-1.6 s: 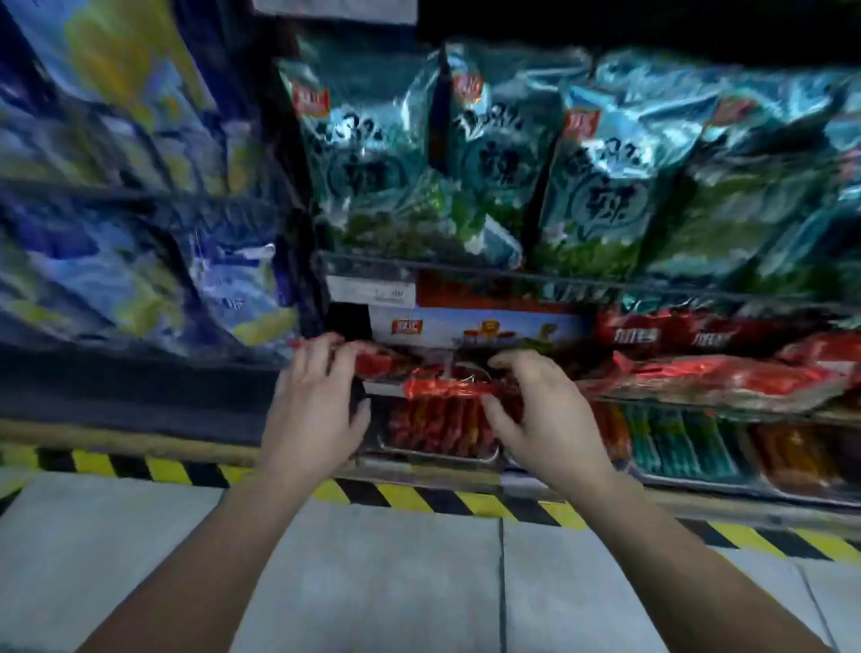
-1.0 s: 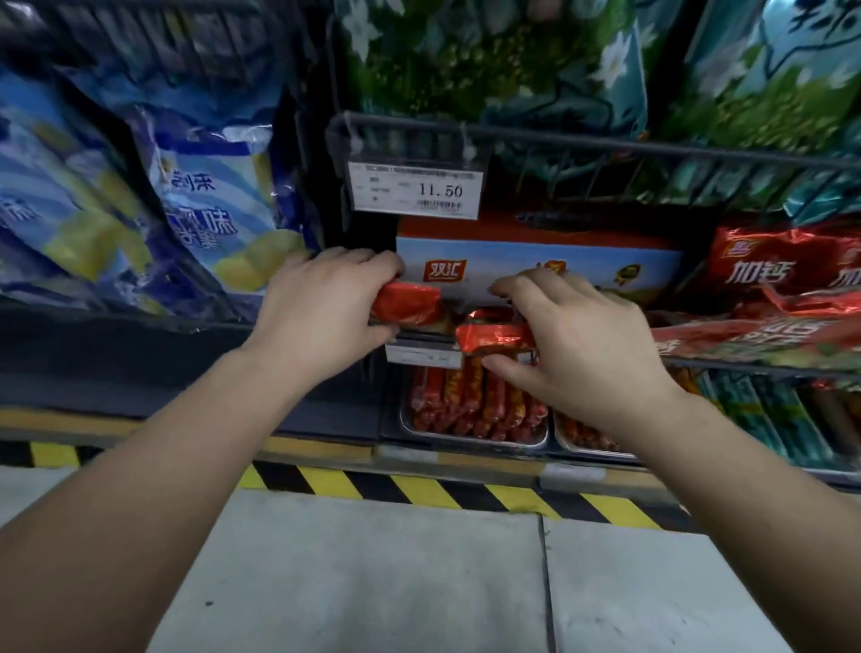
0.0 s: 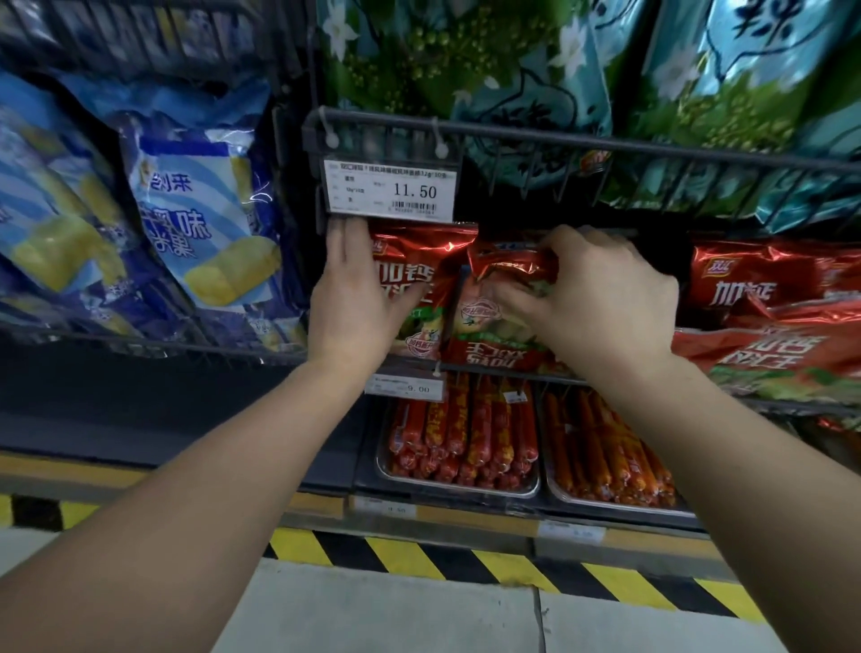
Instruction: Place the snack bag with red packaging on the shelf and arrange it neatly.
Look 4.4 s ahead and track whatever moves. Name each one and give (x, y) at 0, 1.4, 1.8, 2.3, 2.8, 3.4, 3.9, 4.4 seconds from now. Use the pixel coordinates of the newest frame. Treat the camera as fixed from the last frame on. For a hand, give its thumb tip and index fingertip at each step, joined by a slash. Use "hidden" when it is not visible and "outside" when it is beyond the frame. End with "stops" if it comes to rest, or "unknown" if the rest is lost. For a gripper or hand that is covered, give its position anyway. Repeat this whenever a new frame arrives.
red sausage snack bag: (410, 289) (394, 288) (394, 288) (395, 286) (380, 281) stops
red sausage snack bag: (504, 310) (505, 302) (502, 309) (504, 309) (480, 284) (476, 333) (514, 306) (518, 305)
left hand: (427, 279)/(365, 210) (412, 265)/(359, 263) (416, 274)/(361, 275) (396, 332)/(366, 332) (427, 345)/(425, 317) (453, 277)/(448, 266) (522, 249)/(521, 249) (530, 275)/(521, 260)
right hand: (486, 279)/(545, 244) (490, 257)/(545, 232) (485, 288)/(528, 254) (486, 274)/(500, 246) (570, 239)/(580, 250) (531, 390)/(509, 393) (477, 376)/(506, 363) (478, 352)/(505, 342)

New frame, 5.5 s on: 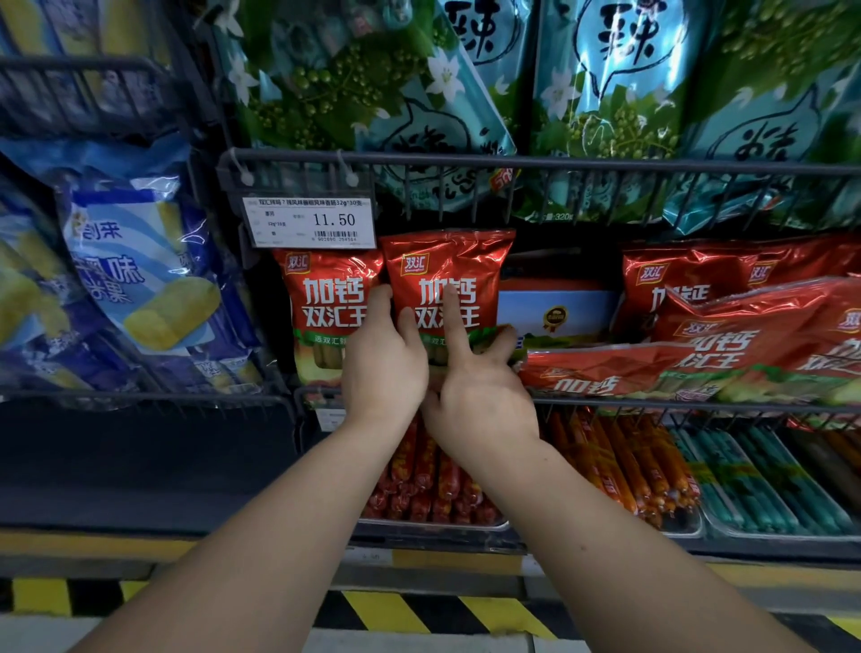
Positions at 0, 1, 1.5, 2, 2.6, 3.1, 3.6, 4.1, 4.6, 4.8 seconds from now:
red sausage snack bag: (447, 299) (457, 305) (457, 311) (457, 314) (457, 314) (451, 310) (443, 308) (442, 315) stops
red sausage snack bag: (592, 373) (592, 373) (588, 373) (583, 373) (559, 336) (551, 319) (543, 316) (550, 314) (566, 313) (567, 313)
red sausage snack bag: (720, 347) (720, 347) (720, 347) (720, 347) (720, 347) (720, 347) (720, 347) (720, 347) (752, 326) (743, 326)
left hand: (404, 300)/(397, 288) (416, 315)/(412, 348) (478, 381)/(472, 359) (517, 398)/(519, 364) (520, 393)/(506, 338) (500, 392)/(494, 311) (496, 383)/(486, 304) (524, 388)/(527, 323) (565, 377)/(600, 297) (561, 374)/(595, 277)
right hand: (429, 379)/(454, 289) (432, 397)/(461, 295) (512, 379)/(513, 330) (635, 360)/(608, 323) (567, 328)/(580, 257) (546, 295)/(559, 225) (538, 295)/(550, 223) (567, 312)/(569, 276) (658, 361)/(643, 311) (661, 388)/(663, 310)

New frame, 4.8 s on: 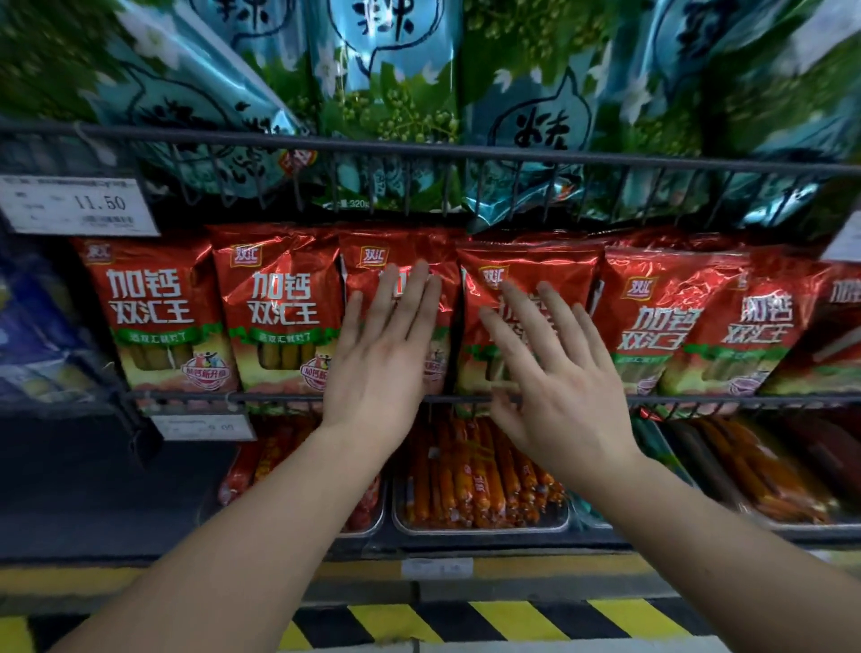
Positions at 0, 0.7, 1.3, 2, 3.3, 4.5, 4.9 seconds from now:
red sausage snack bag: (398, 307) (408, 309) (413, 314) (436, 317) hidden hidden hidden
red sausage snack bag: (525, 316) (526, 313) (533, 317) (569, 323) (708, 327) (708, 327) hidden
red sausage snack bag: (655, 323) (655, 323) (655, 323) (655, 323) (582, 318) (558, 327) (558, 327)
left hand: (416, 370)/(430, 270) (460, 370)/(438, 256) (456, 379)/(444, 294) (563, 407)/(571, 323) (724, 373)/(678, 285) outside outside
right hand: (500, 383)/(495, 303) (496, 379)/(495, 291) (510, 382)/(495, 301) (675, 414)/(666, 349) (796, 361)/(834, 281) outside outside

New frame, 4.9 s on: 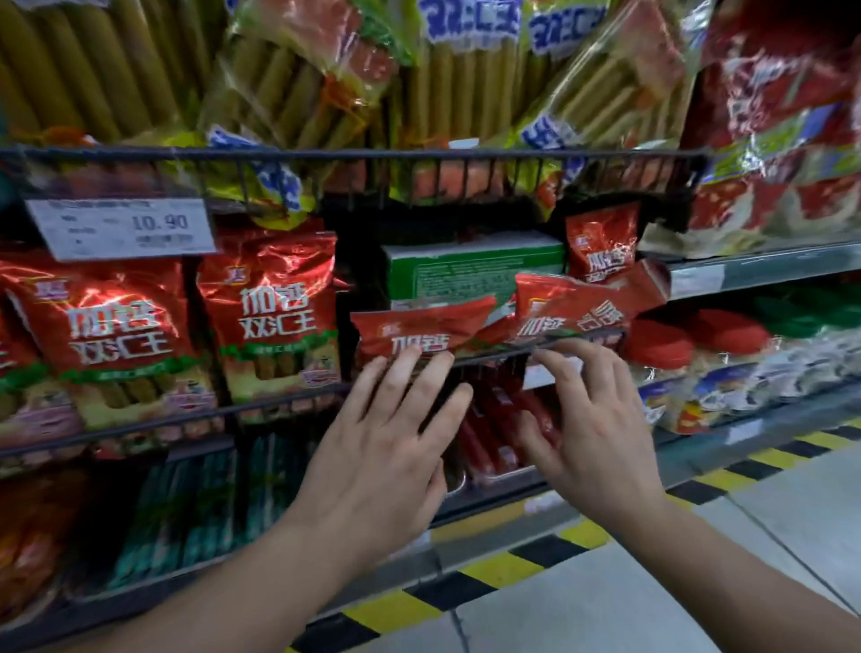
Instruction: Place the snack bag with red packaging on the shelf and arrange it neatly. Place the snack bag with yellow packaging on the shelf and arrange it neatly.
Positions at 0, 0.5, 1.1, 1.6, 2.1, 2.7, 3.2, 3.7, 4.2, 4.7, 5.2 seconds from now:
red sausage snack bag: (420, 337) (401, 298) (398, 283) (391, 284) (395, 283) stops
red sausage snack bag: (552, 312) (518, 299) (492, 277) (479, 274) (494, 283) (488, 286) stops
red sausage snack bag: (616, 304) (616, 304) (616, 304) (616, 304) (616, 304) (604, 296) (566, 280) (566, 281) (565, 273) stops
yellow sausage snack bag: (605, 94) (605, 94) (605, 94) (605, 94) (605, 94) (605, 94) (605, 94) (605, 94) (605, 94) (605, 94) (602, 77)
yellow sausage snack bag with white sticker: (289, 94) (289, 94) (289, 94) (289, 94) (289, 94) (289, 94) (289, 94) (289, 94) (289, 94) (289, 94) (292, 42)
left hand: (431, 461)/(448, 388) (435, 393)/(437, 314) (427, 357)/(425, 276) (424, 353)/(415, 274) (430, 374)/(427, 295) (463, 372)/(477, 300) (457, 376)/(468, 309) (456, 389)/(469, 319) (433, 375)/(444, 306) (406, 280)/(413, 198) (373, 136)/(372, 44)
right hand: (528, 409)/(543, 355) (497, 361)/(510, 293) (450, 324)/(478, 256) (436, 318)/(459, 254) (465, 342)/(485, 268) (550, 345)/(617, 287) (536, 290)/(564, 243) (556, 319)/(568, 258) (545, 337)/(564, 278) (537, 254)/(563, 198) (568, 84)/outside

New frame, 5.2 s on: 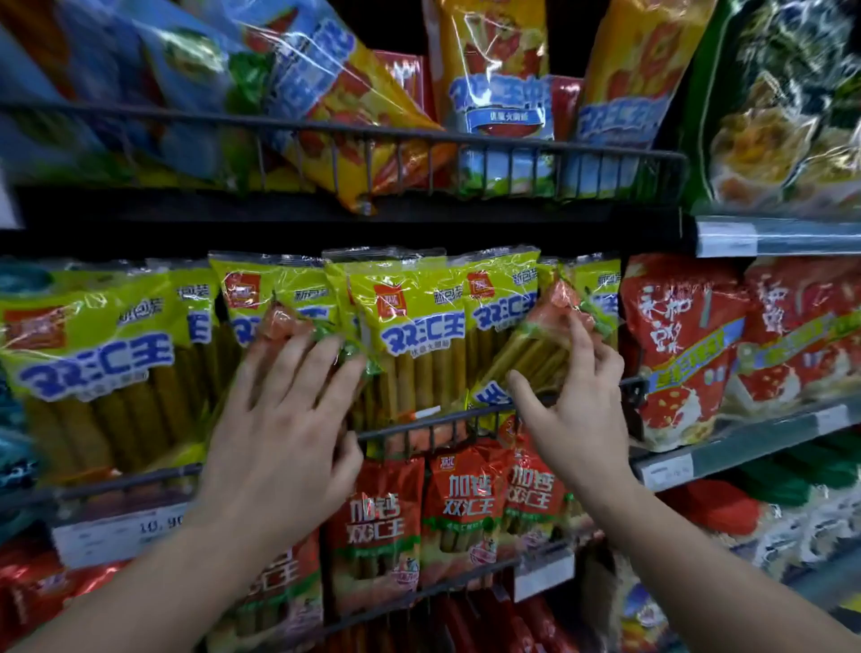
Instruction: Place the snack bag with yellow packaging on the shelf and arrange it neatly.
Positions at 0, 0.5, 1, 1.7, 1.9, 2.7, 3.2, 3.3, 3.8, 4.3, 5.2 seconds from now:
yellow sausage snack bag: (538, 353) (542, 342) (531, 340) (519, 329) (508, 316) (499, 272) (465, 316) (447, 329) (483, 311) (568, 256) (508, 310)
yellow sausage snack bag with white sticker: (289, 370) (297, 369) (285, 364) (279, 366) (278, 372) (272, 381) (265, 388) stops
left hand: (351, 439)/(351, 362) (334, 413)/(323, 343) (328, 371)/(297, 313) (337, 343)/(283, 283) (341, 372)/(284, 293) (306, 411)/(260, 316) (473, 349)/(445, 333) (458, 346)/(439, 355) (476, 339)/(475, 352) (489, 365)/(472, 333) (537, 375)/(507, 291)
right hand: (509, 371)/(575, 308) (487, 360)/(560, 306) (484, 361)/(548, 297) (473, 362)/(515, 283) (468, 364)/(492, 275) (497, 332)/(503, 213) (520, 340)/(418, 306) (530, 326)/(461, 254) (517, 320)/(520, 323) (569, 275)/(584, 248) (516, 329)/(533, 313)

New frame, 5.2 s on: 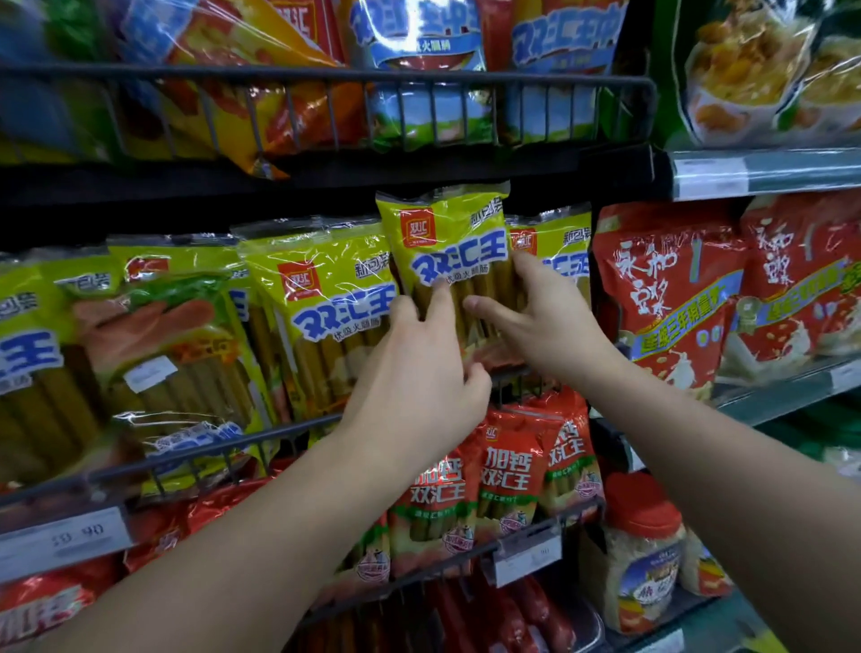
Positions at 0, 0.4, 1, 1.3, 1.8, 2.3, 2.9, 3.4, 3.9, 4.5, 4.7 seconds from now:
yellow sausage snack bag: (455, 276) (459, 275) (471, 277) (469, 301) (477, 300) (465, 305) (455, 307) stops
yellow sausage snack bag with white sticker: (175, 384) (175, 384) (175, 384) (175, 384) (175, 384) (175, 384) (175, 384) (175, 384) (188, 373) (174, 285) (214, 304)
left hand: (482, 347)/(444, 253) (448, 373)/(447, 265) (444, 357)/(455, 262) (464, 374)/(454, 287) (463, 412)/(454, 319) (388, 407)/(357, 315) (383, 400)/(377, 296) (155, 440)/(132, 372) (120, 461)/(93, 358) (83, 408)/(38, 350) (35, 396)/(38, 357)
right hand: (465, 297)/(486, 279) (470, 299)/(515, 245) (474, 300)/(515, 286) (479, 319)/(522, 266) (499, 321)/(539, 269) (458, 348)/(481, 263) (423, 366)/(451, 287) (216, 386)/(246, 290) (187, 316)/(182, 248) (201, 207)/(221, 174) (302, 259)/(341, 245)

